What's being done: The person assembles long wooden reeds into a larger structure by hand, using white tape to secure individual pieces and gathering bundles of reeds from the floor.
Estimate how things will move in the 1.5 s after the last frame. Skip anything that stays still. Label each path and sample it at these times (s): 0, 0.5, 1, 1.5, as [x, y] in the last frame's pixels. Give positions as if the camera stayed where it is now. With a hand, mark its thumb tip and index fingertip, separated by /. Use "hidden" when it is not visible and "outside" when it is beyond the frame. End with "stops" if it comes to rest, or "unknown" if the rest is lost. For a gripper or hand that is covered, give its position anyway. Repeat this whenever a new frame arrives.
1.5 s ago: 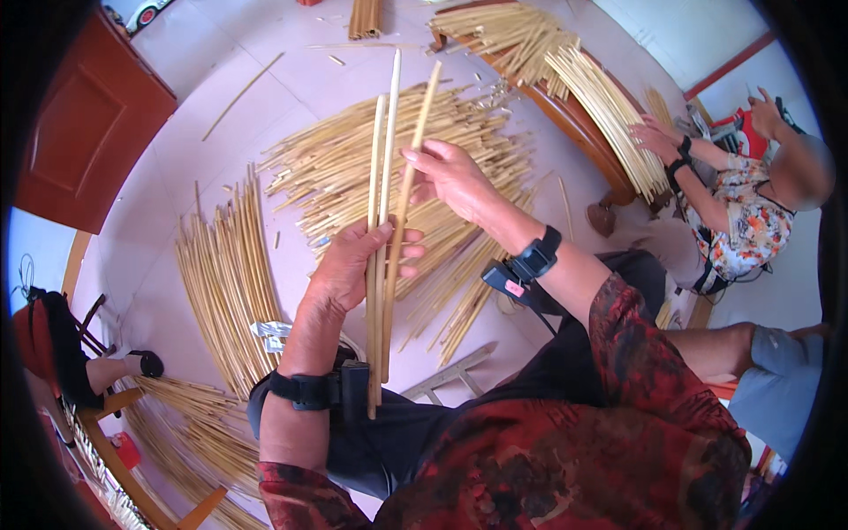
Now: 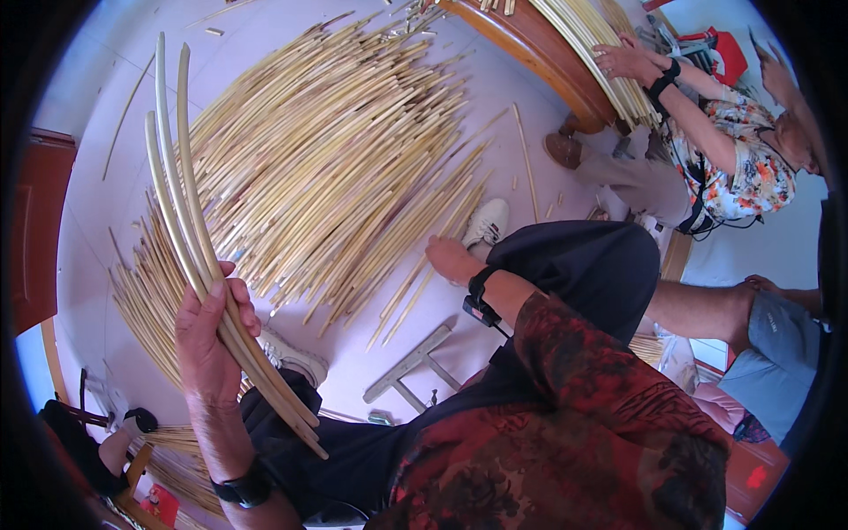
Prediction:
bunch of three long reeds: [207, 265] [197, 284] [195, 291] [184, 272]
left hand: [216, 283]/[226, 264] [205, 285]/[218, 265] [197, 284]/[212, 266] [196, 290]/[210, 271]
right hand: [437, 258]/[437, 257] [420, 234]/[415, 232] [418, 250]/[413, 246] [406, 236]/[409, 234]

